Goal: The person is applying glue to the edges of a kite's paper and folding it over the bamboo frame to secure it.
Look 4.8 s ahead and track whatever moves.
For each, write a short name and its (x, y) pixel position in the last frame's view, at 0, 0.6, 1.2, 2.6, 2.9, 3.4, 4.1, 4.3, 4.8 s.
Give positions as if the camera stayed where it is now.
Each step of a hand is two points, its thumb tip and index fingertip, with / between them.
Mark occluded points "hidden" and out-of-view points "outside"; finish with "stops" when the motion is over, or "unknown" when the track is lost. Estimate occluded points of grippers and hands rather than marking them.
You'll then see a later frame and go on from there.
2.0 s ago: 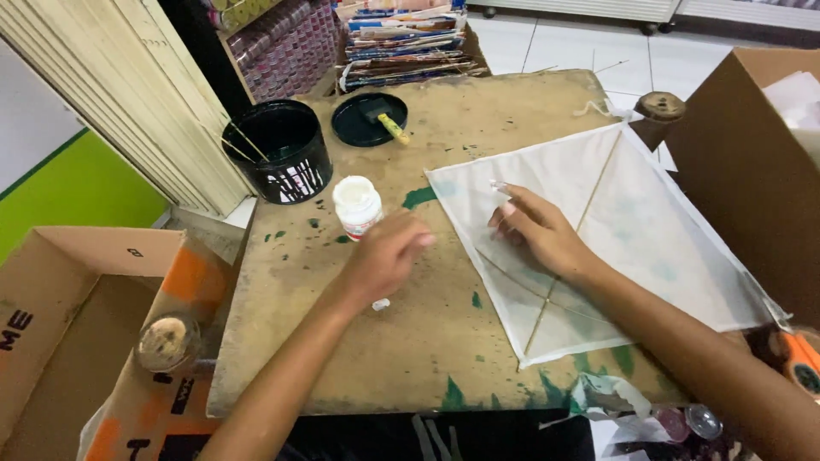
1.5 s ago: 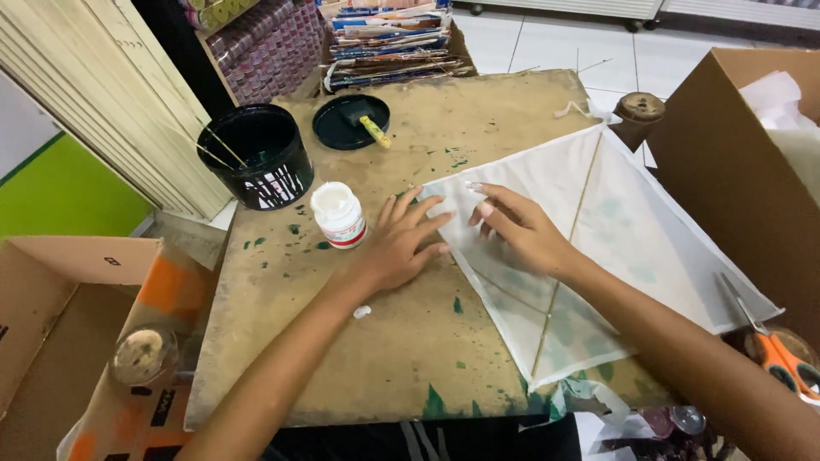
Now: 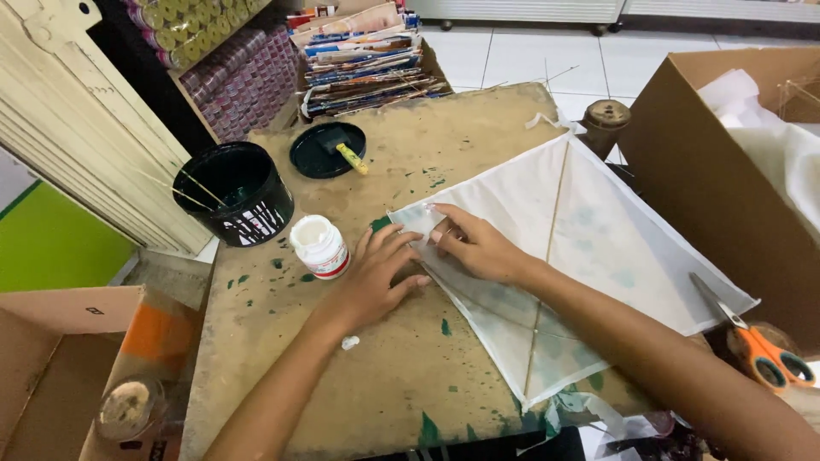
left hand: (427, 281)/(420, 267) (423, 267)/(407, 253) (411, 262)/(395, 239) (361, 257)/(373, 232) (364, 254)/(374, 229) (372, 246)/(389, 221) (377, 249)/(391, 229) stops
right hand: (436, 237)/(428, 209) (433, 244)/(423, 219) (427, 265)/(416, 229) (415, 245)/(403, 235) (426, 257)/(406, 248) (418, 253)/(397, 237) (436, 262)/(413, 253) (451, 276)/(425, 264) (486, 303)/(453, 293)

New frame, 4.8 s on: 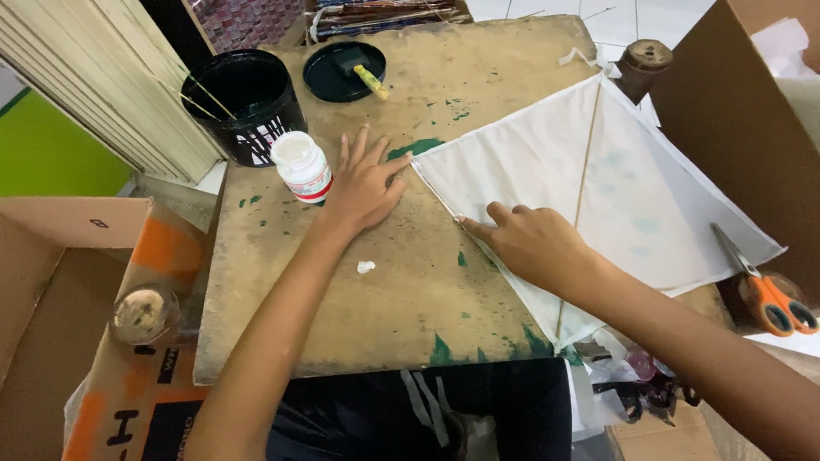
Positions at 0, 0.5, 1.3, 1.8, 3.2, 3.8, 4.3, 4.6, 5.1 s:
white paper kite with bamboo frame: (587, 207) (589, 207) (584, 199) (551, 177) (512, 136) (509, 141) stops
left hand: (400, 179)/(411, 159) (402, 179)/(410, 158) (431, 202)/(435, 184) (403, 211)/(403, 194) (419, 209)/(426, 196) (424, 210)/(433, 203) (424, 209)/(435, 189) (423, 207)/(437, 183) (423, 206)/(434, 180)
right hand: (508, 236)/(474, 226) (530, 255)/(501, 245) (496, 260)/(478, 230) (474, 253)/(455, 206) (482, 216)/(467, 186) (485, 221)/(472, 195) (483, 222)/(475, 183) (482, 216)/(476, 177) (484, 211)/(479, 177)

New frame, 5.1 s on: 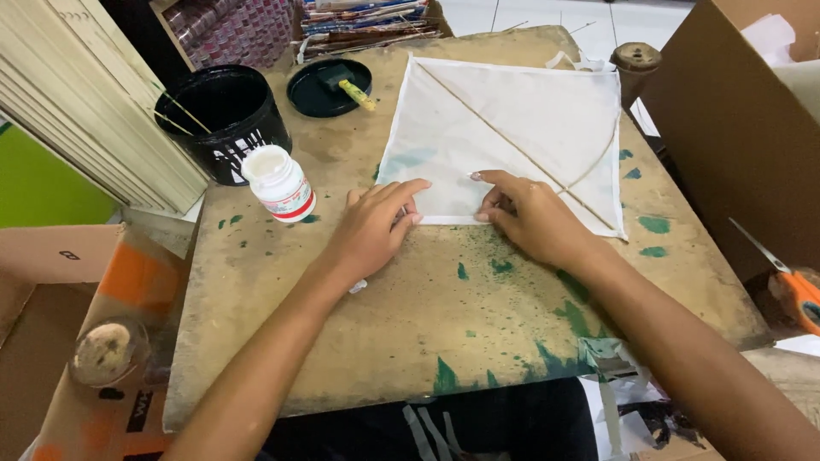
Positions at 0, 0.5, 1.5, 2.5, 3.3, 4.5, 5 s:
left hand: (416, 216)/(427, 188) (413, 217)/(424, 180) (406, 213)/(418, 169) (446, 258)/(452, 191) (399, 224)/(409, 193) (422, 222)/(395, 157) (401, 208)/(383, 148)
right hand: (483, 218)/(475, 182) (500, 199)/(492, 167) (492, 218)/(491, 172) (480, 219)/(489, 171) (483, 221)/(476, 177) (447, 221)/(442, 174) (455, 221)/(462, 158)

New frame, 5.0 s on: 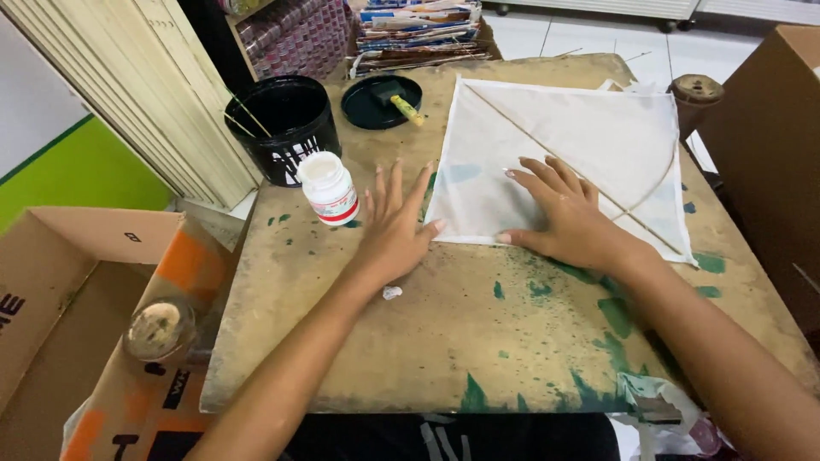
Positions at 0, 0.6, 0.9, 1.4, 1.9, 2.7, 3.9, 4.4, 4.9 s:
white paper kite with bamboo frame: (562, 169) (562, 168) (561, 168) (561, 168) (565, 168) (564, 169) (577, 164) (582, 163) (587, 159)
left hand: (442, 221)/(430, 161) (424, 218)/(422, 164) (426, 208)/(417, 157) (419, 218)/(423, 168) (424, 227)/(428, 175) (429, 229)/(427, 173) (479, 257)/(483, 205) (490, 243)/(494, 236) (491, 236)/(518, 230)
right hand: (495, 238)/(506, 177) (497, 237)/(507, 181) (498, 236)/(507, 181) (500, 235)/(507, 183) (499, 236)/(507, 183) (499, 235)/(507, 184) (523, 210)/(526, 167) (575, 218)/(580, 167) (606, 230)/(609, 175)

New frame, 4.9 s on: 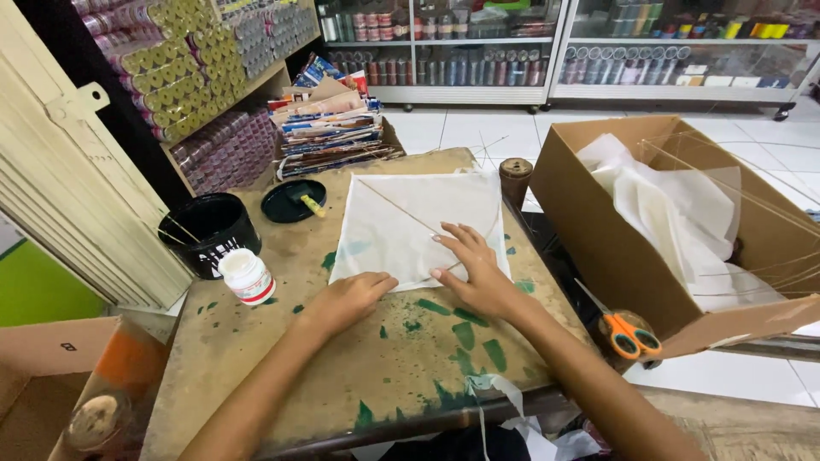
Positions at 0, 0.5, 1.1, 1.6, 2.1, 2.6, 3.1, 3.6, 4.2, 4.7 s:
white paper kite with bamboo frame: (420, 230) (413, 219) (412, 130) (378, 151) (415, 262) (417, 283) (419, 286) (417, 293) (423, 282) (423, 282)
left hand: (372, 292)/(392, 285) (380, 263)/(392, 254) (282, 128)/(288, 106) (232, 129)/(233, 106) (317, 216)/(323, 204) (322, 244)/(323, 227) (308, 244)/(312, 231) (300, 250)/(300, 237) (291, 228)/(293, 211) (260, 203)/(261, 190)
right hand: (434, 275)/(432, 240) (438, 276)/(433, 254) (393, 233)/(388, 190) (367, 220)/(358, 164) (395, 287)/(381, 234) (393, 298)/(385, 254) (383, 302)/(370, 265) (385, 302)/(370, 268) (360, 265)/(354, 217) (314, 231)/(294, 189)

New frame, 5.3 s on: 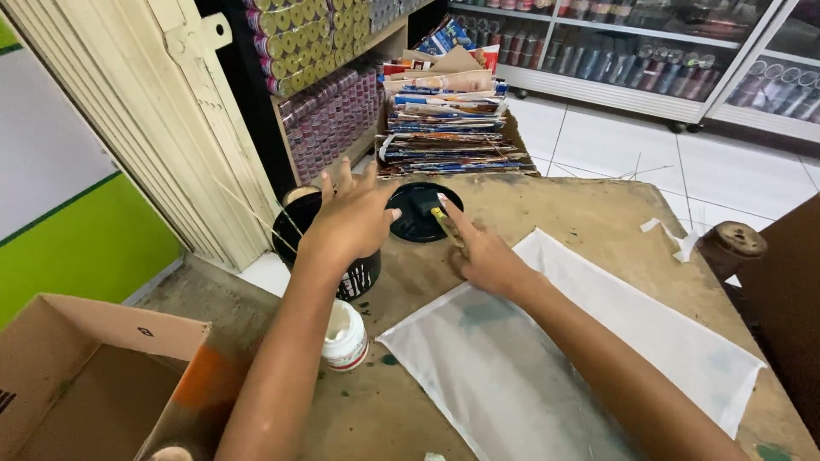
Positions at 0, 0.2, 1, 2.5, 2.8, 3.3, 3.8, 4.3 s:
white paper kite with bamboo frame: (577, 359) (577, 359) (577, 359) (577, 359) (577, 359) (577, 359) (558, 375) (576, 403)
yellow-handled paintbrush: (442, 220) (442, 214) (439, 223) (457, 224) (460, 221) (507, 192) (593, 290) (622, 316)
left hand: (392, 212)/(396, 185) (401, 212)/(390, 183) (396, 218)/(387, 189) (393, 220)/(387, 194) (401, 218)/(395, 183) (443, 246)/(443, 210) (469, 303)/(457, 275) (486, 323)/(476, 296)
right hand: (457, 256)/(443, 202) (456, 233)/(448, 185) (461, 227)/(444, 180) (468, 221)/(458, 175) (458, 230)/(457, 171) (525, 201)/(570, 124) (618, 317)/(686, 239) (654, 356)/(721, 282)

